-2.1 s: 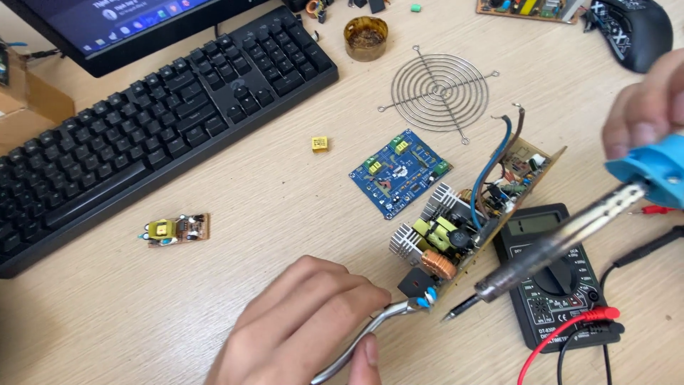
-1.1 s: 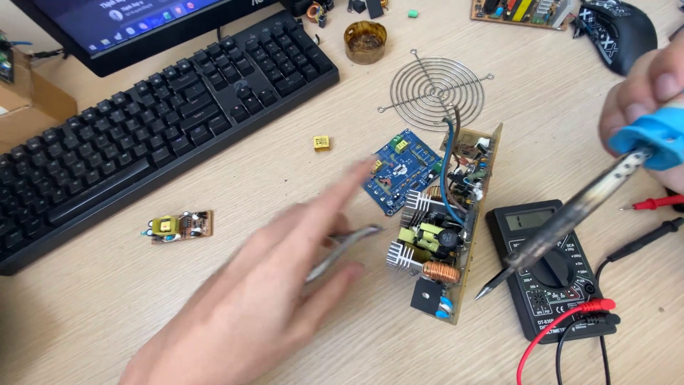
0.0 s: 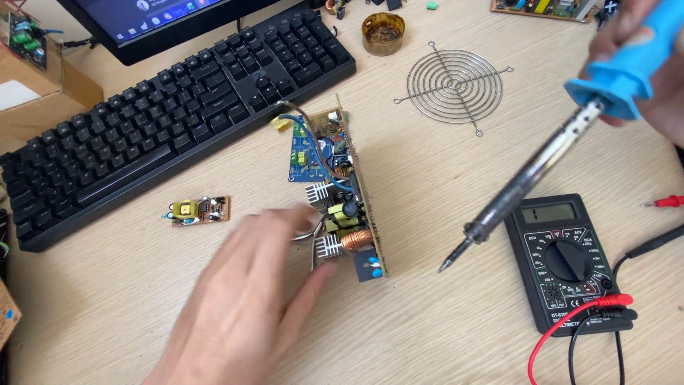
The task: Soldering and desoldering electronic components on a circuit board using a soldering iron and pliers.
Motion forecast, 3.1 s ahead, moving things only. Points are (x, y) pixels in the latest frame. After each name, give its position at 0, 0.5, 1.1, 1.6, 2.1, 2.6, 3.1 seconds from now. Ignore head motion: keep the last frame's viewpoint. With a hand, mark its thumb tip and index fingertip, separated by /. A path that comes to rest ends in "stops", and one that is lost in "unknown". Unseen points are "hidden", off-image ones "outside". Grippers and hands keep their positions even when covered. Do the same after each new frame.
blue-handled soldering iron: (577, 123) (488, 96) (421, 114) (411, 116) (402, 115) (403, 112) (403, 109)
silver metal pliers: (310, 233) (279, 310) (320, 308) (330, 306) stops
left hand: (331, 276)/(316, 230) (274, 346)/(239, 297) (310, 312)/(296, 260) (314, 304)/(300, 249) (313, 317)/(304, 255) (280, 306)/(274, 258) (158, 288)/(140, 259)
right hand: (676, 29)/(619, 24) outside/(550, 20) (445, 37)/(418, 47) (427, 40)/(403, 51) (418, 44)/(390, 51) (418, 40)/(396, 44) (424, 37)/(410, 46)

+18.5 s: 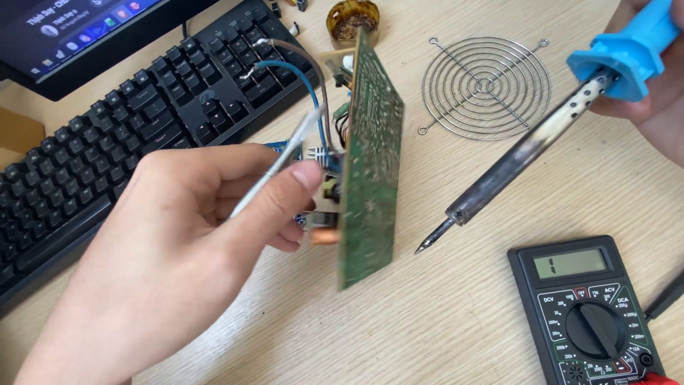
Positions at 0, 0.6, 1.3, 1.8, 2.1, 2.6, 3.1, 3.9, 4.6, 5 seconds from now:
blue-handled soldering iron: hidden (656, 82) (648, 85) (668, 88) (581, 118) (519, 115) (536, 133) (536, 159) (531, 159) (519, 143)
silver metal pliers: (273, 171) (304, 324) hidden hidden hidden hidden hidden hidden hidden hidden
large power supply circuit board with green underside: (366, 166) (374, 138) (379, 141) (446, 190) (476, 249) (490, 248) (491, 242) (494, 264) (470, 261) (458, 272)
left hand: (310, 171)/(293, 238) (364, 286)/(336, 271) (416, 236)/(415, 237) (402, 269)/(401, 263) (376, 275)/(392, 275) (365, 250)/(374, 258) (402, 320)/(380, 256) (369, 298)/(378, 262) (340, 296)/(369, 252) (322, 282)/(378, 253)

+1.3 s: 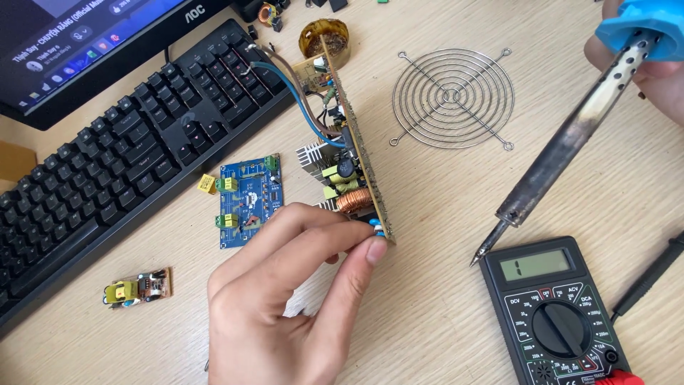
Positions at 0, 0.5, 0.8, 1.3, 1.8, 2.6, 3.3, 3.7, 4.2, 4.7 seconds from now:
blue-handled soldering iron: (615, 80) (628, 84) (537, 118) (482, 117) (508, 132) (508, 158) (503, 158) (488, 144) (467, 133) (464, 138)
large power supply circuit board with green underside: (347, 150) (412, 194) (441, 250) (461, 246) (463, 240) (465, 261) (435, 258) (419, 268) (430, 280) (412, 270)
left hand: (378, 241)/(378, 241) (365, 273)/(364, 267) (338, 280)/(357, 279) (341, 256)/(351, 263) (380, 322)/(361, 260) (348, 302)/(360, 267) (313, 302)/(349, 257) (292, 290)/(355, 258) (324, 309)/(349, 258) (292, 288)/(345, 252)
right hand: (623, 54)/(657, 36) (627, 56)/(643, 23) (623, 1)/(572, 6) (536, 51)/(512, 57) (576, 75)/(546, 55) (572, 82)/(538, 95) (561, 85)/(538, 79) (526, 62)/(516, 69) (505, 59)/(490, 69) (496, 61)/(479, 72)

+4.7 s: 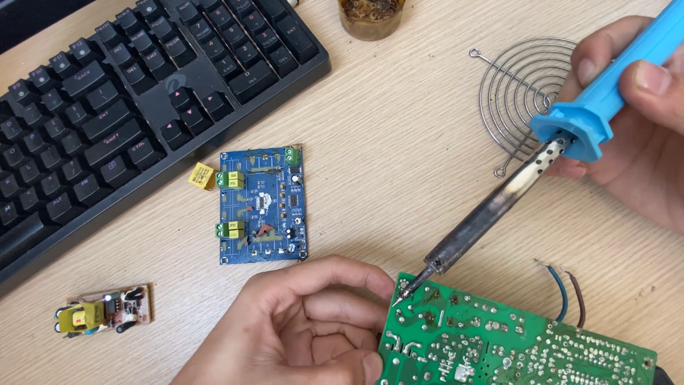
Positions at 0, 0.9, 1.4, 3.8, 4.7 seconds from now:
blue-handled soldering iron: (545, 157) (523, 134) (527, 134) (615, 84) (550, 155)
left hand: (364, 378)/(397, 294) (380, 375)/(396, 295) (384, 374)/(395, 293) (341, 330)/outside outside/(409, 295)
right hand: (626, 69)/(578, 76) (591, 55)/(547, 57) (595, 48)/(548, 56) (647, 48)/(583, 90) (624, 65)/(576, 76)

